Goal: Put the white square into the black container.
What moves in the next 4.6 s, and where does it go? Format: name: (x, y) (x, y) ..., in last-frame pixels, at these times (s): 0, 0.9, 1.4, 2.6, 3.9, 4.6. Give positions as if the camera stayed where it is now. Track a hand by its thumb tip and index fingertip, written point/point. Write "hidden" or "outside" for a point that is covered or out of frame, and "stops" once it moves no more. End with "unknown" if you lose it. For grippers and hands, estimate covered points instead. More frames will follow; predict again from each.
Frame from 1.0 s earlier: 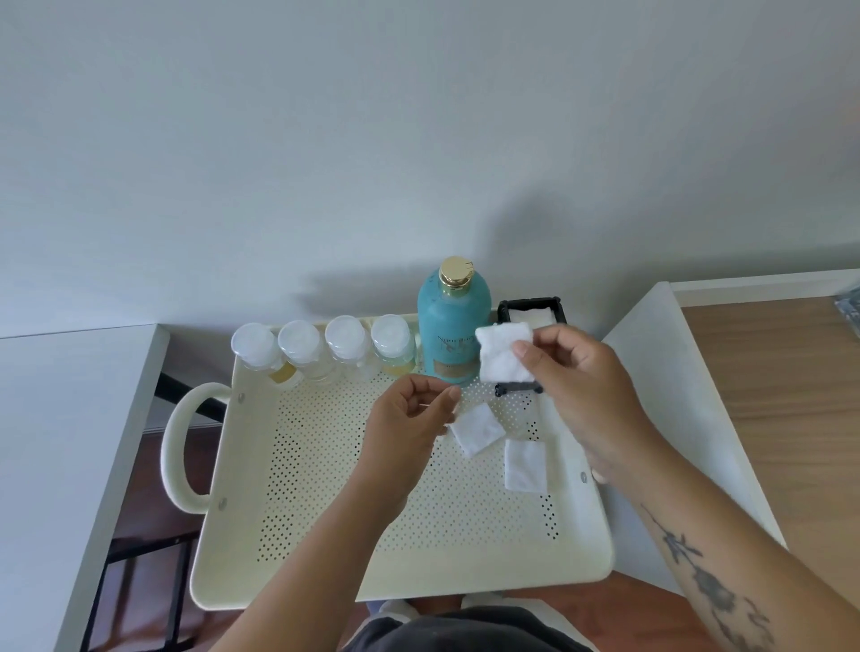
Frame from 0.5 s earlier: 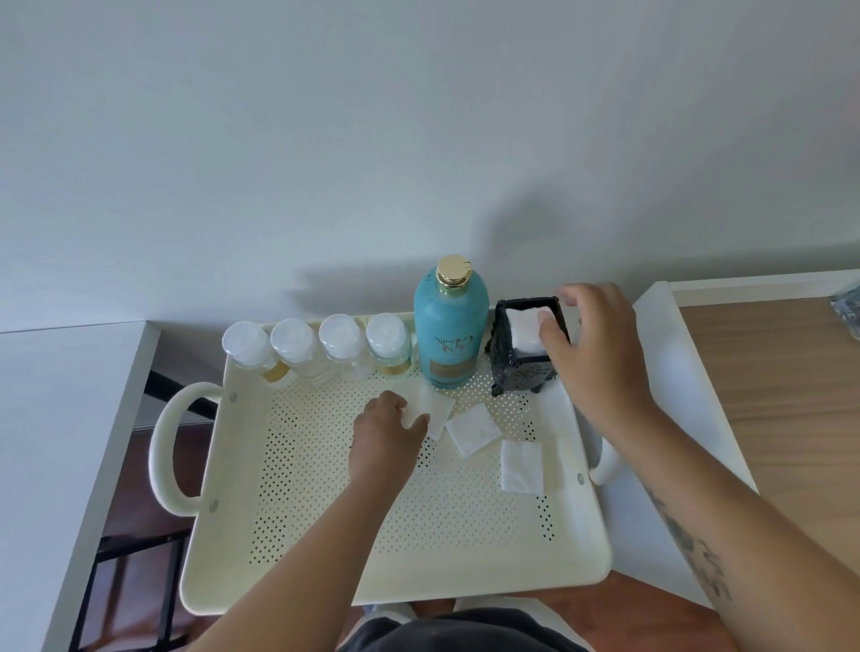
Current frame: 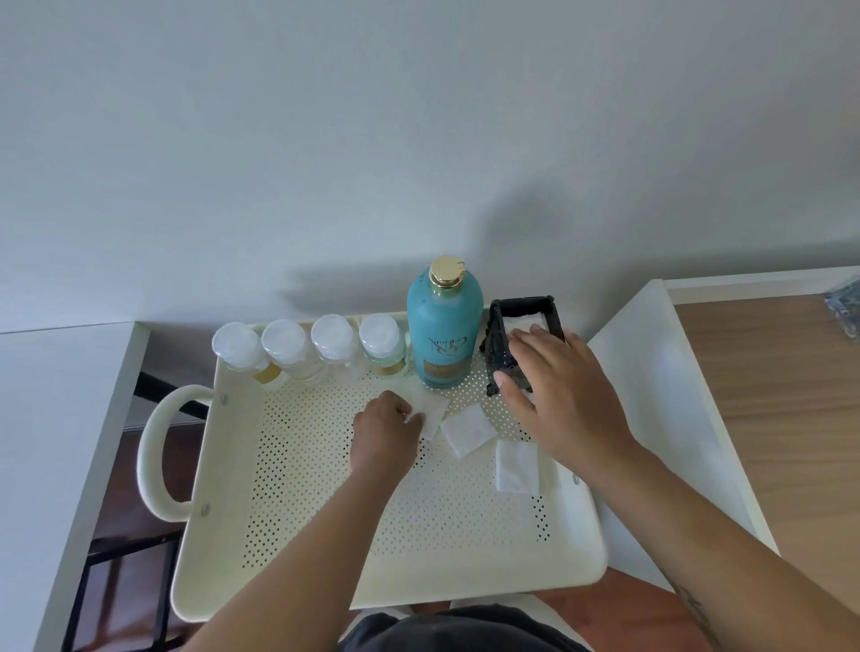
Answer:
white square cotton pad: (429, 411) (417, 421) (475, 399) (527, 323) (530, 329) hidden
white square cotton pad: (468, 430) (468, 430) (468, 430) (468, 430) (495, 387) (527, 321)
left hand: (417, 412)/(407, 410) (402, 427)/(397, 424) (469, 410)/(473, 400) (474, 430)/(452, 403) (485, 394)/(490, 392) (509, 461)/(495, 423)
right hand: (505, 375)/(515, 343) (504, 370)/(513, 341) (509, 397)/(511, 384) (542, 310)/(551, 293) (509, 382)/(504, 381) (543, 306)/(550, 308)

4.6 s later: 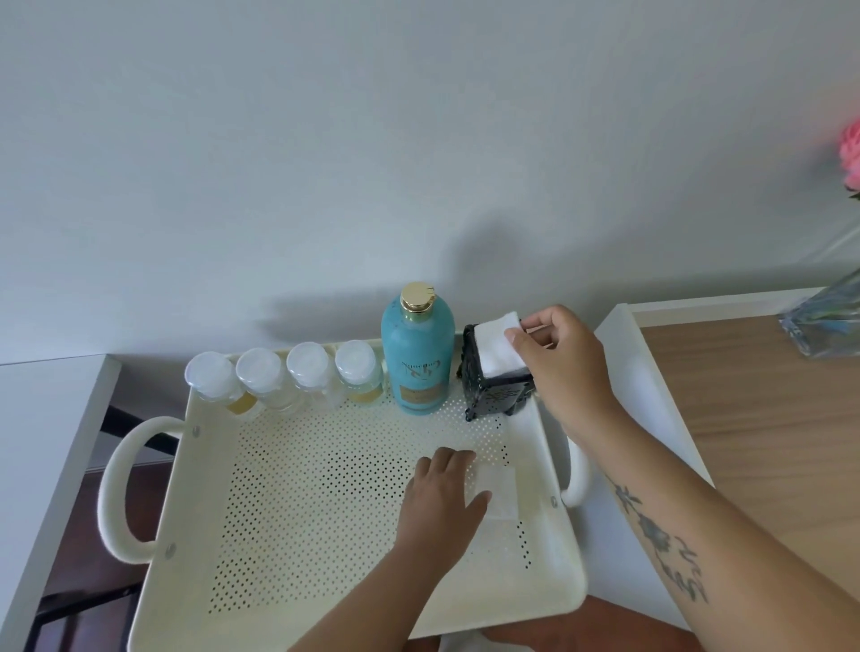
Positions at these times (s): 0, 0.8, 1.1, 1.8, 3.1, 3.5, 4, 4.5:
white square cotton pad: (496, 492) (489, 482) (473, 464) (471, 421) (494, 347) stops
left hand: (488, 486)/(473, 448) (469, 473)/(468, 473) (446, 461)/(444, 462) (442, 422)/(444, 418) (373, 477)/(346, 437) stops
right hand: (512, 329)/(520, 330) (497, 390)/(497, 367) (492, 397)/(497, 371) (490, 411)/(486, 412) (490, 385)/(497, 346) (463, 399)/(490, 350) (469, 398)/(491, 355) (460, 386)/(489, 339)

